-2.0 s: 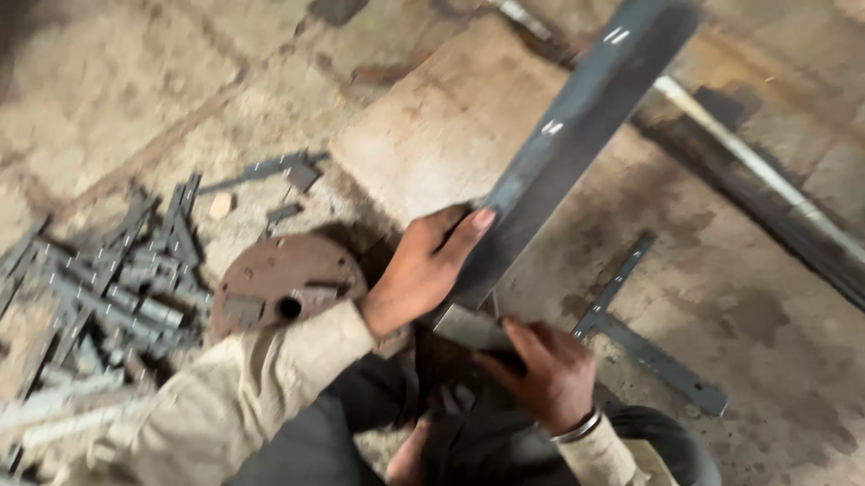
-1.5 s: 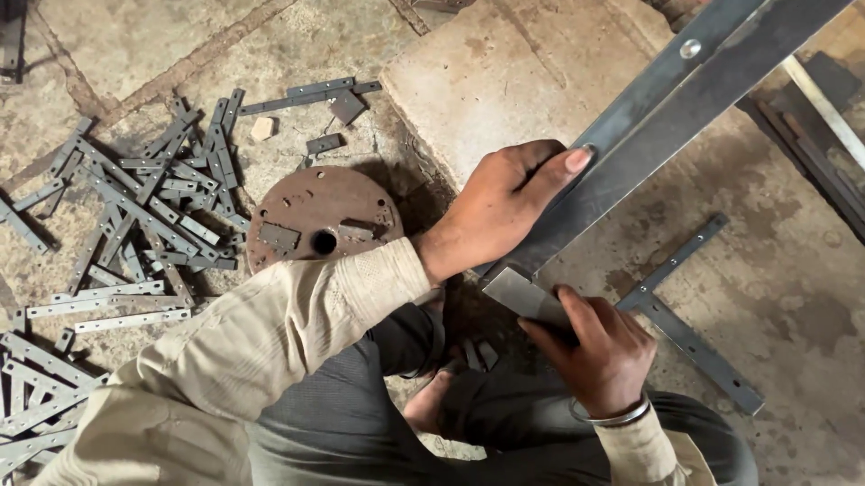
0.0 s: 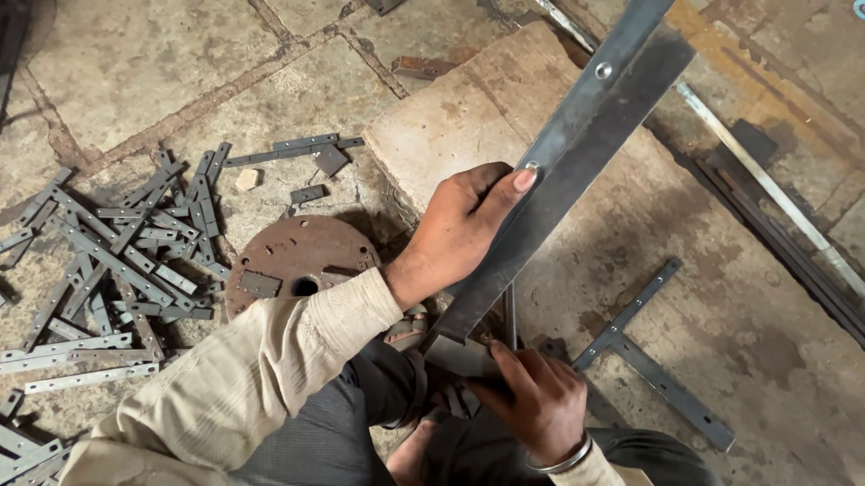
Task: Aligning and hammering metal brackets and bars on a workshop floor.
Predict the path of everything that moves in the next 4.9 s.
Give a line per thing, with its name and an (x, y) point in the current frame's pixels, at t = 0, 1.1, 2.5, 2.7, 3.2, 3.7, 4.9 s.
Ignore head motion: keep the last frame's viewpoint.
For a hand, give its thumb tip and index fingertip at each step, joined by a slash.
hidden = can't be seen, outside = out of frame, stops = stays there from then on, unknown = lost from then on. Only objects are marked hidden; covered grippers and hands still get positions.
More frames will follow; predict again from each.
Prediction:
long flat steel bar with holes: (574, 111) (577, 105) (568, 156) (565, 158) (572, 165) (595, 172) (574, 158)
steel try square: (547, 209) (550, 202) (579, 187) (575, 189) (585, 192) (608, 192) (601, 180)
left hand: (528, 174)/(514, 213) (525, 173)/(522, 197) (499, 233)/(487, 256) (499, 236)/(489, 252) (505, 238)/(487, 259) (518, 241)/(492, 261) (510, 227)/(490, 228)
right hand: (471, 383)/(495, 339) (471, 380)/(497, 337) (491, 346)/(523, 311) (490, 348)/(524, 313) (493, 347)/(524, 313) (499, 346)/(530, 316) (495, 337)/(529, 307)

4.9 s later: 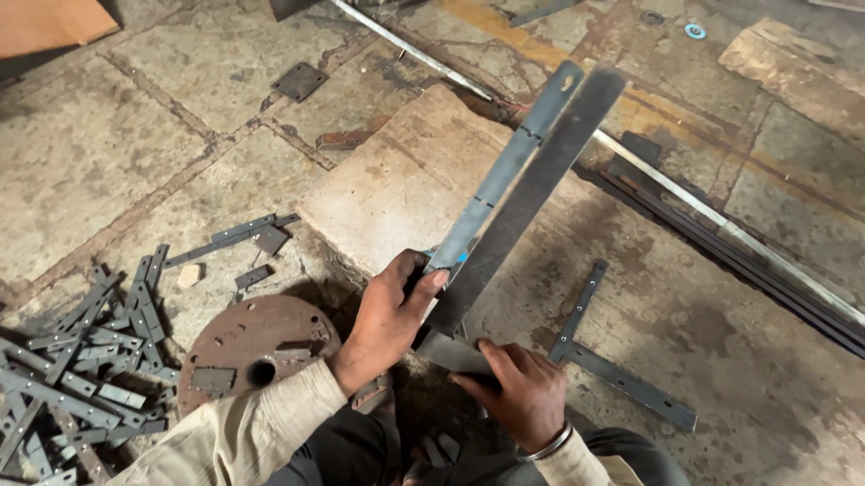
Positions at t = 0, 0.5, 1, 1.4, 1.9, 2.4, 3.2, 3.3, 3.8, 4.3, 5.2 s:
long flat steel bar with holes: (484, 203) (482, 203) (485, 203) (483, 203) (496, 202) (504, 190) (459, 157) (457, 158) (457, 162) (453, 152) (453, 153)
steel try square: (518, 216) (504, 226) (507, 224) (507, 225) (525, 223) (538, 213) (472, 249) (472, 249) (477, 242) stops
left hand: (443, 272)/(428, 276) (446, 277)/(433, 276) (450, 278)/(434, 276) (448, 277)/(434, 277) (442, 267)/(444, 273) (455, 254)/(452, 259) (426, 227)/(430, 243) (424, 228)/(429, 243) (428, 226)/(429, 241) stops
right hand: (458, 378)/(482, 342) (454, 383)/(478, 347) (453, 385)/(478, 348) (455, 386)/(479, 347) (459, 383)/(480, 348) (465, 379)/(487, 344) (440, 419)/(455, 375) stops

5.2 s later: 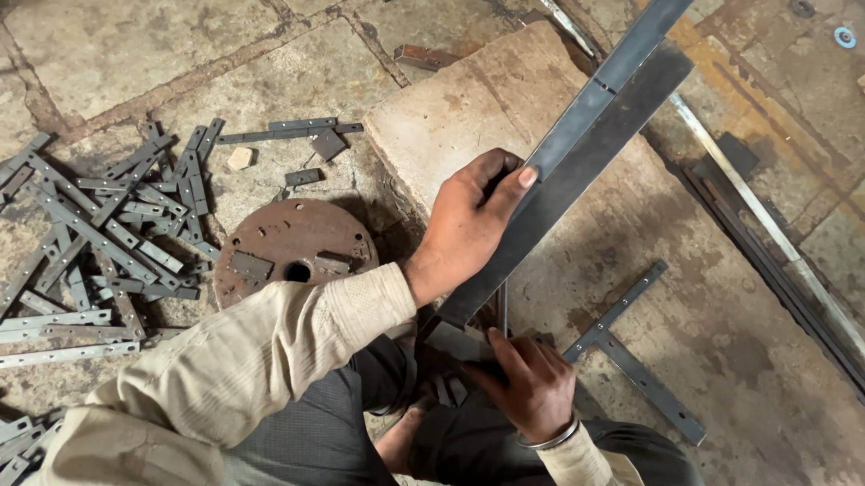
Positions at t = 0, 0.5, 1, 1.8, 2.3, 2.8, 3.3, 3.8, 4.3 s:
long flat steel bar with holes: (595, 97) (584, 89) (581, 83) (577, 85) (575, 84) (574, 90) (569, 96) (575, 90) (573, 73)
steel try square: (554, 200) (547, 199) (546, 194) (545, 193) (544, 192) (546, 192) (552, 183) (546, 193) (526, 199)
left hand: (533, 169)/(521, 193) (531, 154)/(524, 175) (534, 147)/(524, 172) (532, 148)/(521, 175) (528, 147)/(514, 179) (528, 153)/(514, 183) (527, 153)/(523, 176) (525, 157)/(523, 177) (508, 162)/(510, 181)

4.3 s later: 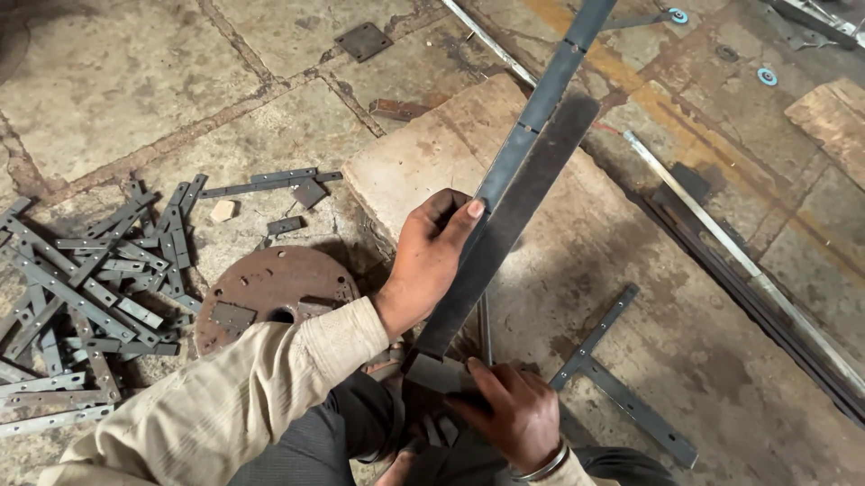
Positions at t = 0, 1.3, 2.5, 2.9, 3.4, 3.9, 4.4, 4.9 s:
long flat steel bar with holes: (528, 128) (493, 193) (448, 241) (446, 243) (443, 245) (441, 246) (444, 253) (435, 253)
steel try square: (500, 236) (570, 247) (615, 305) (616, 303) (614, 302) (611, 311) (535, 267) (535, 267)
left hand: (478, 203)/(481, 220) (489, 194)/(497, 209) (440, 237)/(465, 250) (437, 240)/(460, 253) (435, 243)/(456, 254) (439, 245)/(459, 258) (444, 256)/(456, 266) (432, 258)/(443, 264)
right hand: (452, 400)/(475, 358) (521, 349)/(544, 328) (567, 326)/(588, 338) (567, 325)/(589, 337) (568, 325)/(587, 336) (558, 328)/(581, 340) (491, 276)/(495, 257) (446, 270)/(446, 243)

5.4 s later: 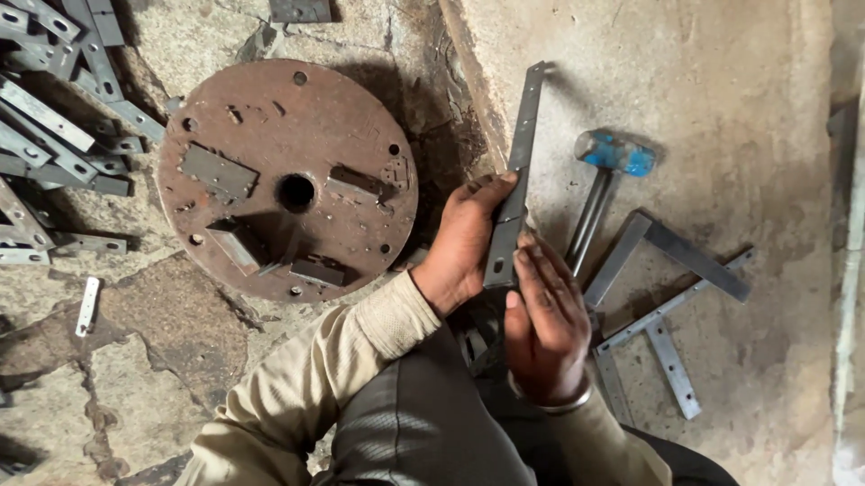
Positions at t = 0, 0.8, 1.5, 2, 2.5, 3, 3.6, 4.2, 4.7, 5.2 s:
long flat steel bar with holes: (520, 159) (549, 171) (573, 175) (513, 199) (503, 214) (509, 212) (498, 186) (503, 179) stops
steel try square: (683, 251) (683, 251) (690, 272) (663, 237) (568, 259) (553, 246) (529, 215) (522, 217) (514, 230) (511, 236)
left hand: (508, 175)/(515, 191) (541, 184)/(552, 208) (564, 184)/(579, 223) (509, 300)/(511, 299) (500, 298)/(499, 296) (504, 287)/(503, 288) (490, 282)/(480, 285) (490, 283)/(489, 282) stops
right hand: (522, 291)/(521, 250) (565, 253)/(608, 242) (598, 279)/(621, 289) (608, 347)/(634, 322) (575, 398)/(569, 355) (561, 380)/(558, 332) (540, 365)/(535, 320) (533, 365)/(527, 322) (530, 379)/(528, 340) (528, 385)/(522, 342)

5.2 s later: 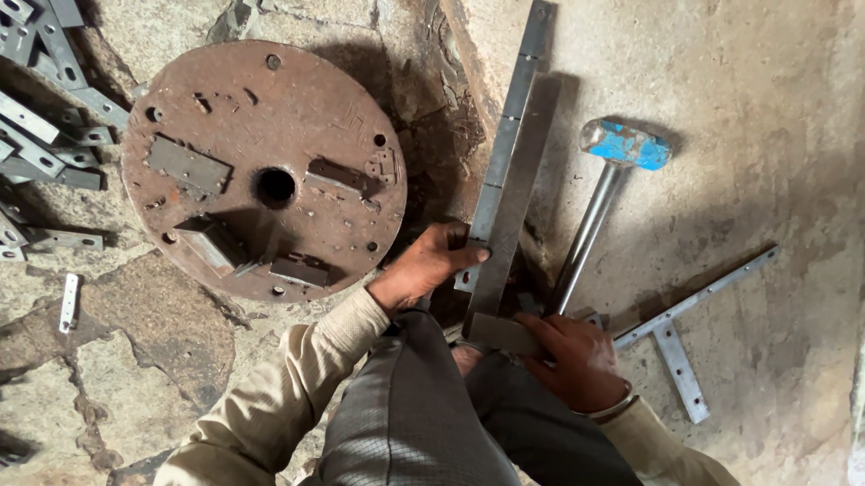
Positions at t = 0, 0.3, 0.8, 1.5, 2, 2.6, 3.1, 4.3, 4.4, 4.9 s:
long flat steel bar with holes: (506, 139) (506, 142) (504, 141) (504, 143) (523, 141) (536, 140) (518, 210) (527, 131) (529, 129) (510, 139)
steel try square: (514, 203) (513, 204) (511, 202) (511, 203) (716, 211) (778, 254) stops
blue-headed hammer with steel handle: (601, 203) (601, 203) (601, 203) (601, 203) (601, 203) (601, 203) (601, 203) (695, 247) (610, 182) (569, 150)
left hand: (487, 255)/(486, 252) (488, 257)/(485, 251) (487, 256)/(487, 252) (487, 257)/(486, 254) (496, 237)/(512, 241) (518, 235)/(528, 240) (434, 220)/(398, 200) (483, 191)/(465, 203) (482, 189)/(465, 202) (470, 197)/(453, 208)
right hand: (524, 359)/(520, 315) (524, 359)/(521, 321) (524, 359)/(520, 318) (525, 362)/(523, 319) (623, 280)/(644, 268) (560, 261)/(547, 247) (609, 220)/(612, 209) (629, 275)/(616, 259) (589, 232)/(582, 240) (570, 216)/(568, 232)

